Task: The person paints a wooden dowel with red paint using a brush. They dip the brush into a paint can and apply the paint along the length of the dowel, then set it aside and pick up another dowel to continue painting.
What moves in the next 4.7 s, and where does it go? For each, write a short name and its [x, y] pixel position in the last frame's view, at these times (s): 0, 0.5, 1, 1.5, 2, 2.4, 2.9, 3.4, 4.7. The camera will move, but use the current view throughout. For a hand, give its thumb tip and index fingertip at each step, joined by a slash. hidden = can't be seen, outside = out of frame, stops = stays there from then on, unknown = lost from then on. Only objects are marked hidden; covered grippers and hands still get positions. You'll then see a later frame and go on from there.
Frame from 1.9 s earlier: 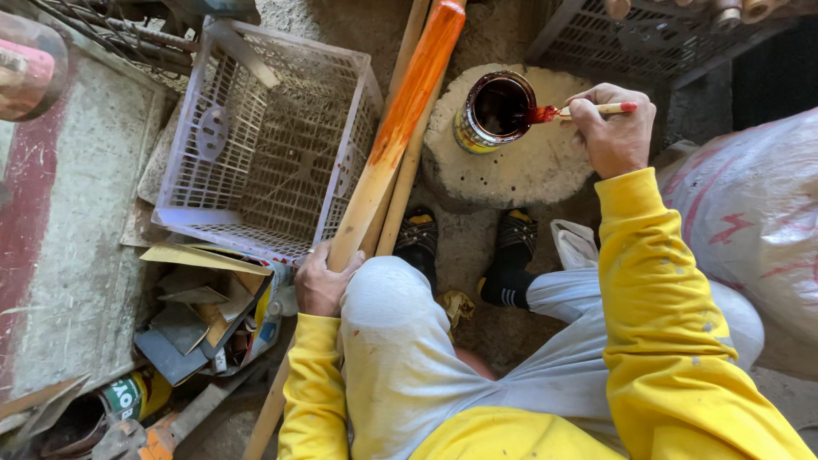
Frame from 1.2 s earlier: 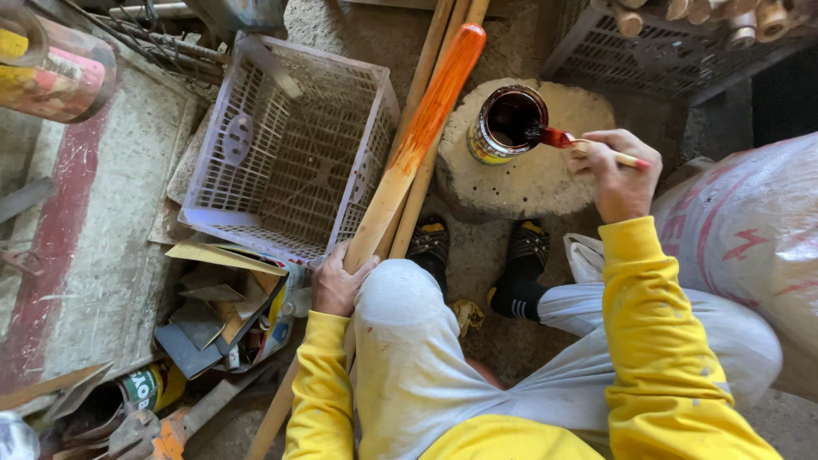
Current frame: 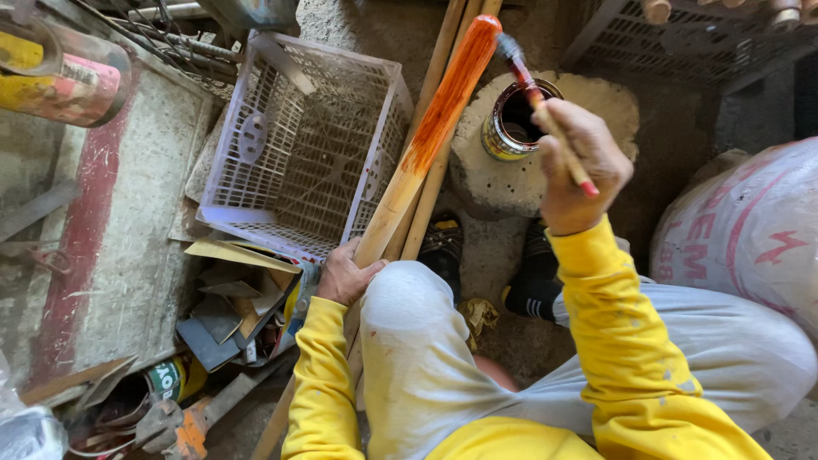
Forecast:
small paintbrush with wooden handle: [542, 112] [506, 158] [556, 108] [471, 195] [454, 209] [527, 95] [528, 97] [538, 111] [554, 94]
left hand: [387, 262]/[377, 244] [386, 263]/[375, 244] [388, 261]/[368, 244] [388, 257]/[365, 245] [388, 258]/[362, 237] [385, 260]/[367, 234] [388, 259]/[366, 233] stops
right hand: [544, 133]/[555, 103] [540, 156]/[515, 148] [558, 123]/[567, 93] [481, 213]/[471, 188] [466, 218]/[453, 188] [527, 123]/[530, 89] [526, 124]/[531, 94] [542, 136]/[547, 111] [548, 107]/[557, 84]

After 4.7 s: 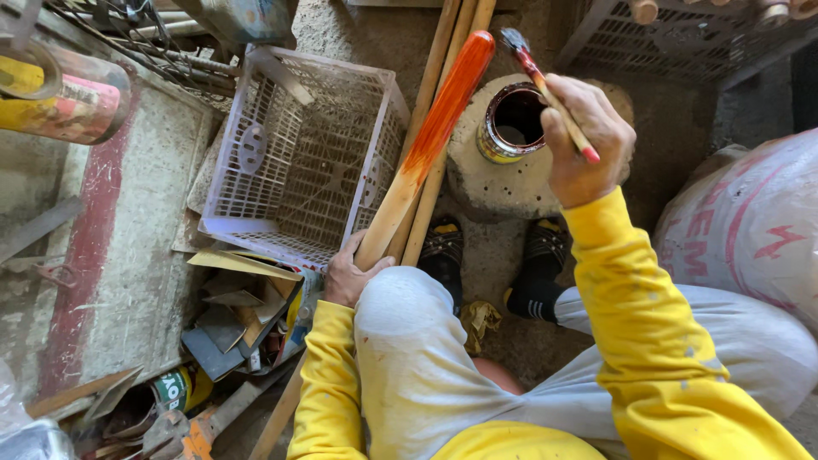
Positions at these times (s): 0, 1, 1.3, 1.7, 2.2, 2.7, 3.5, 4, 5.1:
small paintbrush with wooden handle: [550, 95] [459, 209] [550, 102] [519, 178] [520, 125] [581, 126] [603, 134] [580, 135] [522, 88]
wooden dowel, partly red: [385, 226] [383, 223] [385, 223] [388, 215] [386, 212] [386, 212] [384, 208] [388, 210] [390, 215]
left hand: [391, 262]/[369, 232] [383, 257]/[364, 225] [386, 256]/[366, 225] [385, 249]/[367, 222] [387, 241]/[366, 213] [386, 238]/[369, 211] [385, 236]/[365, 209] [389, 237]/[374, 210] [393, 241]/[375, 211]
right hand: [544, 107]/[552, 85] [471, 222]/[459, 196] [549, 127]/[551, 102] [535, 196]/[521, 171] [509, 126]/[509, 122] [589, 117]/[576, 117] [620, 128]/[603, 125] [591, 144]/[587, 119] [518, 114]/[522, 86]

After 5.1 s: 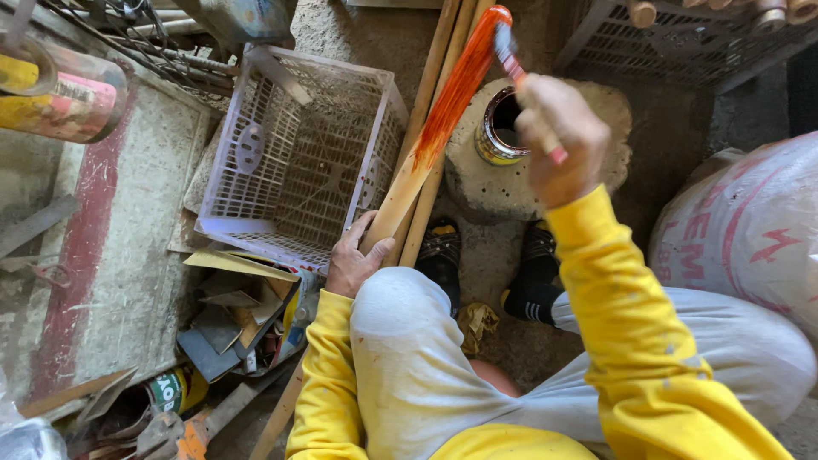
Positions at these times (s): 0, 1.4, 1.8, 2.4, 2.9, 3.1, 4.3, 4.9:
small paintbrush with wooden handle: [524, 88] [463, 190] [569, 71] [542, 79] [567, 116] [585, 58] [470, 202] [466, 181]
left hand: [392, 241]/[374, 211] [378, 234]/[374, 209] [386, 241]/[369, 211] [384, 236]/[370, 208] [384, 231]/[377, 204] [385, 231]/[383, 209] [373, 223]/[369, 202] [373, 220]/[374, 198]
right hand: [520, 115]/[524, 87] [481, 205]/[471, 181] [562, 100]/[568, 67] [543, 98]/[545, 70] [574, 137]/[571, 107] [580, 75]/[593, 41] [475, 218]/[469, 191] [475, 200]/[459, 170]

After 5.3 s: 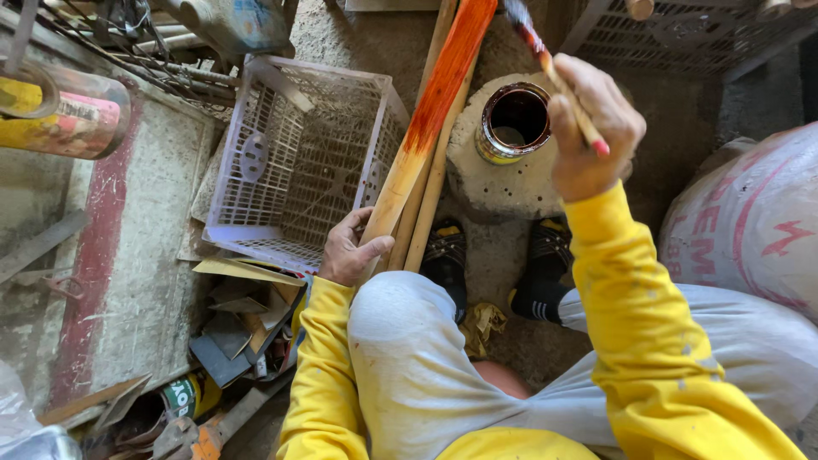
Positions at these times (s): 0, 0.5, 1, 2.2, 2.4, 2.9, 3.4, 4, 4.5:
small paintbrush with wooden handle: [555, 75] [525, 124] [446, 219] [474, 174] [483, 207] [584, 142] [529, 117] [592, 140] [593, 147]
wooden dowel, partly red: [386, 210] [386, 212] [386, 212] [389, 208] [391, 184] [392, 128] [390, 158] [415, 159] [410, 163]
left hand: [390, 240]/[380, 210] [388, 241]/[382, 213] [387, 235]/[378, 208] [388, 241]/[385, 216] [390, 218]/[389, 196] [392, 199]/[375, 186] [383, 254]/[365, 235] [399, 258]/[381, 241] [400, 256]/[375, 241]
right hand: [554, 99]/[566, 66] [535, 145]/[529, 118] [461, 231]/[447, 206] [483, 195]/[473, 164] [490, 230]/[483, 204] [588, 148]/[589, 129] [514, 115]/[515, 106] [601, 131]/[587, 131] [609, 136]/[594, 135]

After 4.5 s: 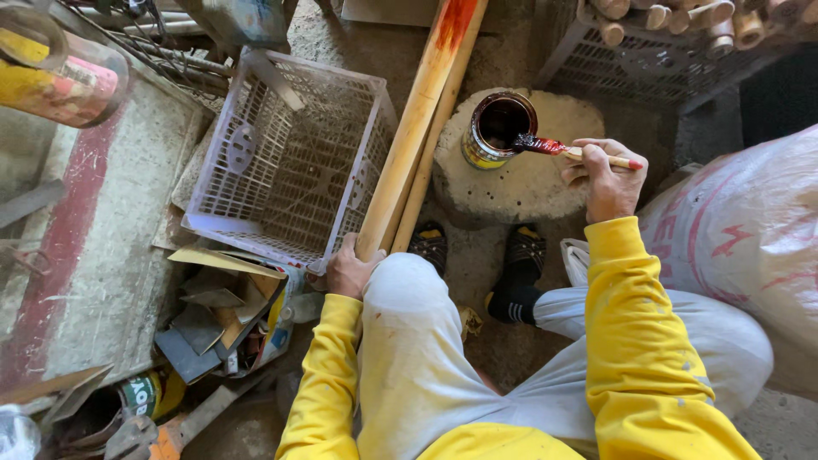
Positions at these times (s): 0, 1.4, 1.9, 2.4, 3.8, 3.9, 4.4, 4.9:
small paintbrush with wooden handle: [575, 153] [552, 119] [459, 130] [480, 60] [470, 147] [497, 84] [442, 191] [438, 167]
wooden dowel, partly red: [399, 160] [399, 172] [396, 179] [393, 178] [384, 174] stops
right hand: [590, 143]/[577, 142] [562, 131]/[564, 105] [459, 148]/[448, 122] [480, 76]/[475, 57] [485, 151]/[466, 136] [510, 102]/[501, 77] [447, 201]/[432, 176] [456, 158]/[439, 174]

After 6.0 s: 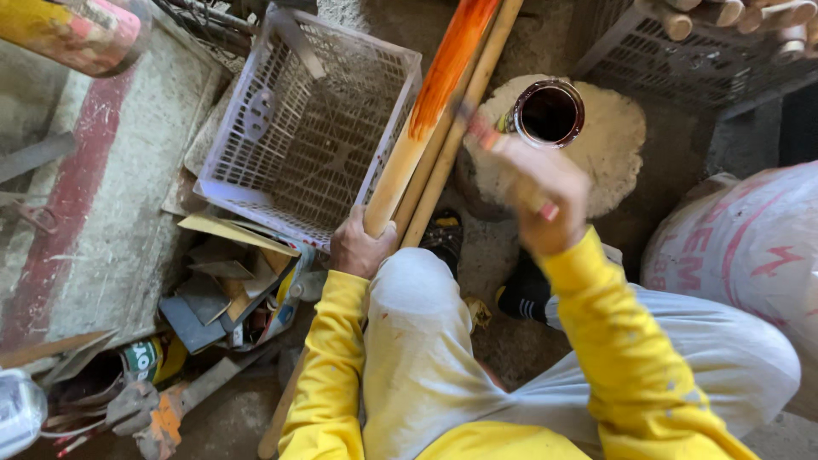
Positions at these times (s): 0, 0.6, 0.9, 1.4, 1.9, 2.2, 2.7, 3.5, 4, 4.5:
small paintbrush with wooden handle: [506, 155] [534, 128] [510, 103] [515, 112] [601, 128] [553, 117] [602, 138] [644, 148] [586, 138] [470, 176]
left hand: [391, 225]/[370, 216] [390, 231]/[368, 210] [391, 232]/[371, 207] [400, 230]/[379, 200] [401, 219]/[381, 190] [402, 219]/[379, 190] [402, 219]/[382, 190] [400, 219]/[376, 187] [403, 220]/[386, 195] [402, 219]/[386, 194]
right hand: [519, 181]/[500, 147] [540, 149]/[531, 119] [534, 104]/[511, 92] [523, 135]/[510, 101] [606, 122]/[593, 116] [539, 124]/[543, 117] [611, 128]/[601, 125] [657, 140]/[643, 136] [602, 155]/[594, 129] [479, 195]/[472, 163]

